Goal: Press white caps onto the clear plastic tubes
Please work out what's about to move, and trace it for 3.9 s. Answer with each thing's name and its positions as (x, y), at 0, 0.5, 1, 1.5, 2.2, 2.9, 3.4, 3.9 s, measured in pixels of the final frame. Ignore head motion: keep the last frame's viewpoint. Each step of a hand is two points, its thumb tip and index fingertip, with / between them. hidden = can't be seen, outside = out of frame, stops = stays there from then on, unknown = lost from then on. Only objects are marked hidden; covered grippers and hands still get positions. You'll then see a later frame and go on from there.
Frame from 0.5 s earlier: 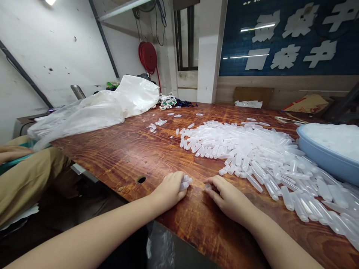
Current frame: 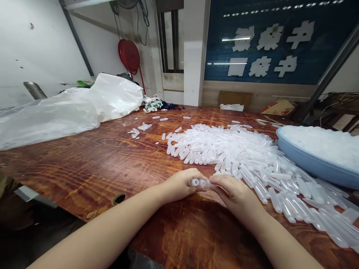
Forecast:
bunch of clear plastic tubes: (201, 182) (201, 189) (198, 191) (198, 244) (203, 199) (209, 186) (204, 189) (204, 192)
left hand: (203, 189)/(206, 185) (194, 190)/(207, 187) (195, 191)/(207, 188) (187, 242)/(206, 245) (204, 207)/(216, 201) (211, 193)/(218, 188) (208, 201)/(208, 200) (208, 207)/(199, 206)
right hand: (215, 188)/(209, 184) (209, 179)/(209, 196) (205, 186)/(207, 194) (218, 181)/(212, 175) (225, 188)/(226, 184) (218, 186)/(218, 180) (216, 193)/(207, 190) (210, 190)/(212, 194)

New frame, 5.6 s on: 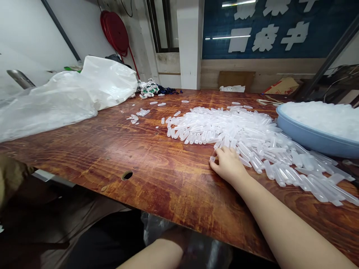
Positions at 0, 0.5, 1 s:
right hand: (212, 159)/(213, 157) (206, 172)/(196, 167) (204, 173)/(194, 170)

